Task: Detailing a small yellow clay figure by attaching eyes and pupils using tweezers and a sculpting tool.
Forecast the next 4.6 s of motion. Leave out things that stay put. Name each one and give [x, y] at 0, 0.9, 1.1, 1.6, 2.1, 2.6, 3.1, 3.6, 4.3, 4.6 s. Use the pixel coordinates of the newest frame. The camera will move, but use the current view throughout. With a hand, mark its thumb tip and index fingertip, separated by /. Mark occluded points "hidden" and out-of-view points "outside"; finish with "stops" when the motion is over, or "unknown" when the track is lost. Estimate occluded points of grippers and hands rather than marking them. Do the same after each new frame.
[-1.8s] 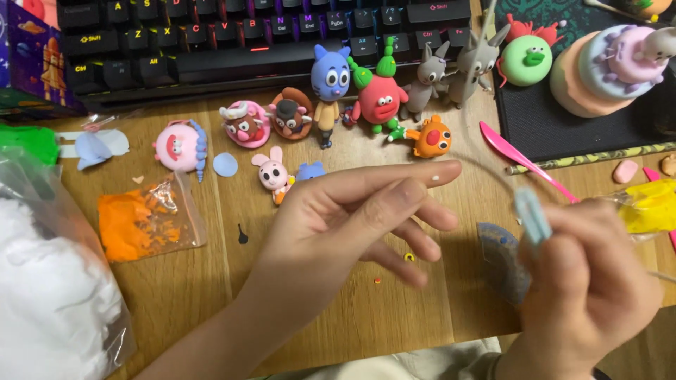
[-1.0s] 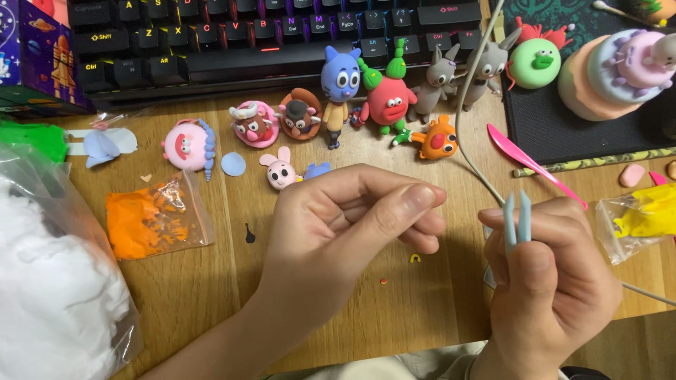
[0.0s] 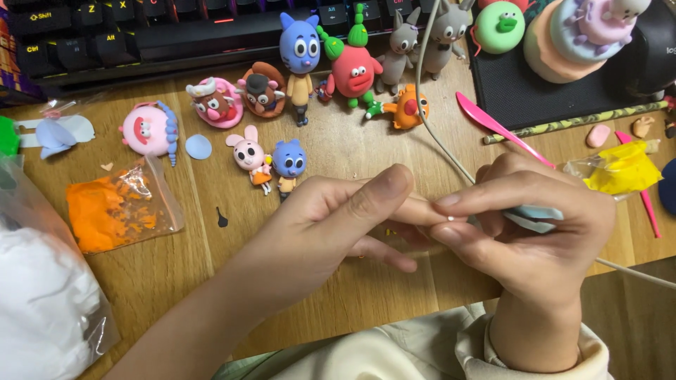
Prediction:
light blue tweezers: [525, 217] [538, 230] [539, 231] [546, 234] [485, 196] [447, 199] [450, 188] [447, 185] stops
tiny white clay bit: [450, 218] [454, 228] [452, 228] [448, 230] [416, 151] [410, 146] [407, 140] stops
left hand: [403, 181]/[458, 224] [409, 186]/[460, 235] [409, 183]/[467, 238] [407, 180]/[454, 234] [385, 156]/[426, 151] [389, 151]/[427, 139] [383, 150]/[421, 130] stops
right hand: [436, 223]/[450, 200] [437, 231]/[453, 210] [438, 229]/[455, 213] [438, 242]/[451, 213] [501, 201]/[472, 187] [458, 208]/[443, 200] [464, 190]/[447, 193] [460, 184]/[445, 187] stops

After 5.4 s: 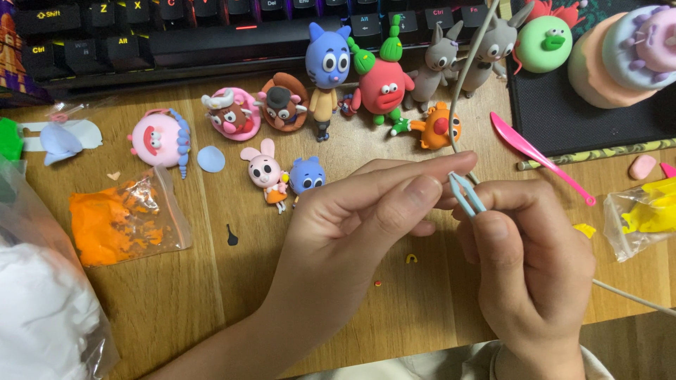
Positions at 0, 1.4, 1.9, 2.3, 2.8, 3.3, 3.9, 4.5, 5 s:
light blue tweezers: [476, 213] [485, 220] [486, 225] [488, 231] [488, 229] [486, 228] [486, 227] [485, 226] [478, 228]
tiny white clay bit: [451, 173] [446, 171] [454, 175] [462, 181] [464, 180] [464, 180] [465, 180] [464, 180] [458, 180]
left hand: [428, 187]/[466, 164] [433, 184]/[462, 172] [441, 193]/[467, 201] [446, 198]/[470, 186] [446, 198]/[472, 177] [443, 198]/[473, 177] [448, 201]/[474, 175] [448, 200]/[475, 174] [444, 194]/[467, 183]
right hand: [493, 211]/[472, 213] [501, 220]/[480, 221] [500, 227]/[483, 225] [501, 233]/[482, 229] [498, 229]/[481, 233] [497, 227]/[480, 232] [494, 224]/[476, 228] [493, 222]/[473, 226] [486, 230]/[477, 232]

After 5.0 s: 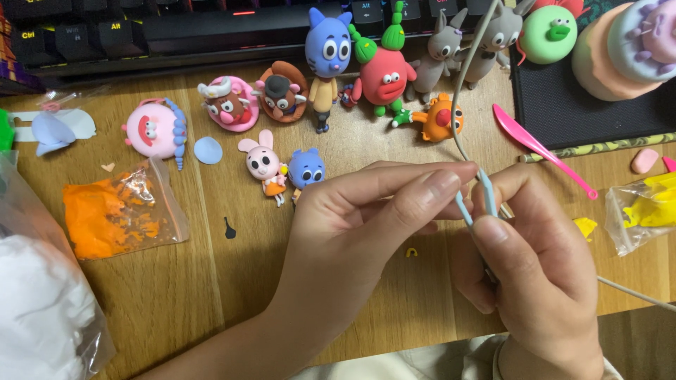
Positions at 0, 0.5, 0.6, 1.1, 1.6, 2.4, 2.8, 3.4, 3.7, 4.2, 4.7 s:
light blue tweezers: [482, 221] [485, 221] [485, 221] [484, 218] [484, 218] [481, 217] [481, 217] [480, 217] [481, 217] [481, 218] [531, 243]
left hand: [448, 184]/[472, 174] [443, 180]/[472, 164] [441, 175]/[470, 161] [441, 179]/[466, 159] [439, 177]/[467, 161] [439, 179]/[463, 169] [440, 181]/[463, 171] [440, 178]/[467, 173] [439, 173]/[468, 169] [434, 168]/[458, 161] [392, 158]/[439, 134]
right hand: [490, 222]/[480, 224] [497, 218]/[482, 223] [496, 218]/[485, 224] [495, 214]/[483, 223] [494, 214]/[481, 223] [491, 213]/[476, 222] [491, 212]/[468, 220] [489, 213]/[476, 222] [493, 213]/[479, 222] [489, 213]/[482, 223] [508, 234]/[515, 231]

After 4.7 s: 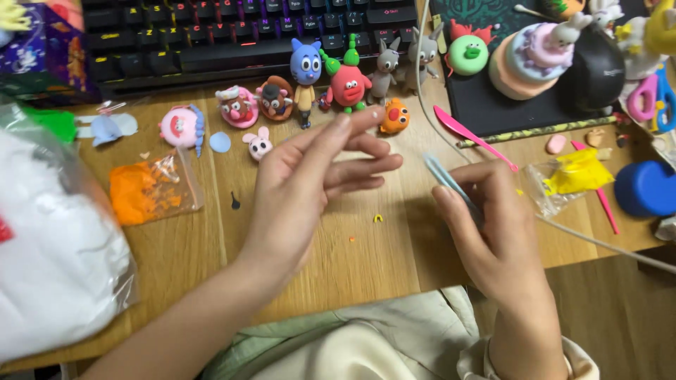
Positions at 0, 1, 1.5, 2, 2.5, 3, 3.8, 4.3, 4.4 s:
light blue tweezers: [454, 190] [412, 183] stops
small yellow U-shaped clay muzzle: [378, 218] [378, 218] [378, 218] [380, 221] [380, 225] [369, 237] [349, 257] stops
left hand: [343, 122]/[379, 114] [297, 336]/[335, 274] [293, 339]/[338, 276] [292, 335]/[340, 273] [293, 334]/[341, 274] [289, 338]/[337, 274] [296, 327]/[343, 268] [295, 317]/[341, 267] [294, 316]/[340, 266]
right hand: [444, 191]/[451, 190] [427, 276]/[423, 270] [392, 237]/[376, 220] [389, 238]/[376, 225] [382, 236]/[383, 230] [365, 244]/[367, 242] [338, 266]/[340, 265] [343, 268]/[342, 264] [342, 265]/[345, 260]

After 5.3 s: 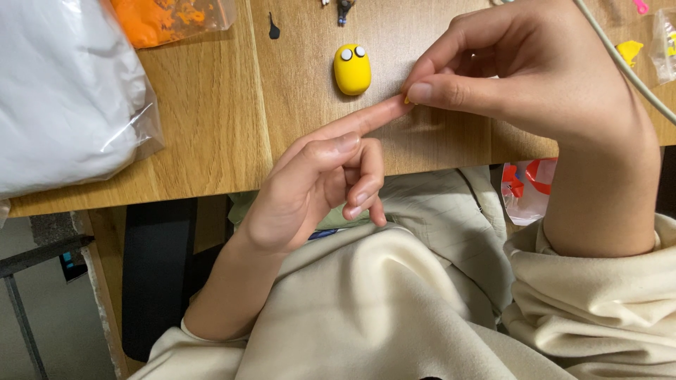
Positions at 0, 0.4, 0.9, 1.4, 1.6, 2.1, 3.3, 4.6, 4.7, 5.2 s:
small yellow U-shaped clay muzzle: [407, 100] [406, 99] [412, 98] [438, 45] [448, 24] [448, 24] [456, 19] [427, 84] stops
left hand: [357, 146]/[403, 101] [358, 147]/[404, 101] [358, 146]/[407, 103] [357, 161]/[404, 119] [340, 182]/[373, 124] [383, 149]/[386, 85] [456, 10]/[452, 9] [431, 81]/[421, 77] stops
right hand: [412, 91]/[413, 87] [412, 90]/[413, 89] [418, 70]/[417, 91] [447, 78]/[430, 51] [471, 58]/[464, 36] [474, 39]/[478, 9] [483, 29]/[490, 4] [474, 21]/[500, 17] stops

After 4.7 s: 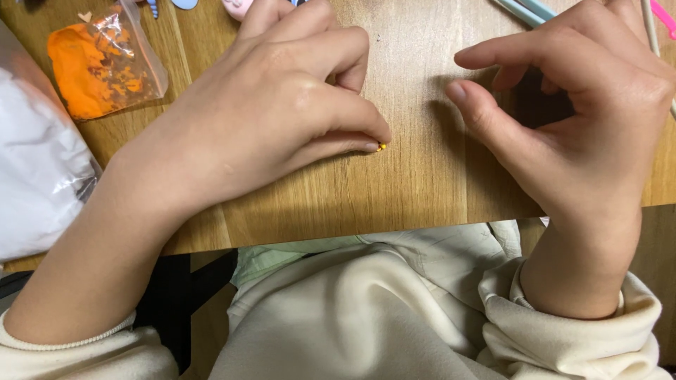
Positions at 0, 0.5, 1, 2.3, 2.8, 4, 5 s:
small yellow U-shaped clay muzzle: [381, 147] [381, 147] [380, 147] [371, 145] [371, 145] [371, 145] [367, 141]
left hand: [380, 147]/[372, 143] [380, 149]/[372, 141] [379, 146]/[370, 144] [344, 142]/[273, 152] [369, 130]/[329, 145] [358, 142]/[336, 144] [289, 147]/[282, 87]
right hand: [443, 65]/[471, 61] [441, 68]/[466, 63] [439, 71]/[467, 63] [431, 104]/[442, 99] [383, 148]/[384, 129] [406, 121]/[409, 121] [368, 144]/[377, 128]

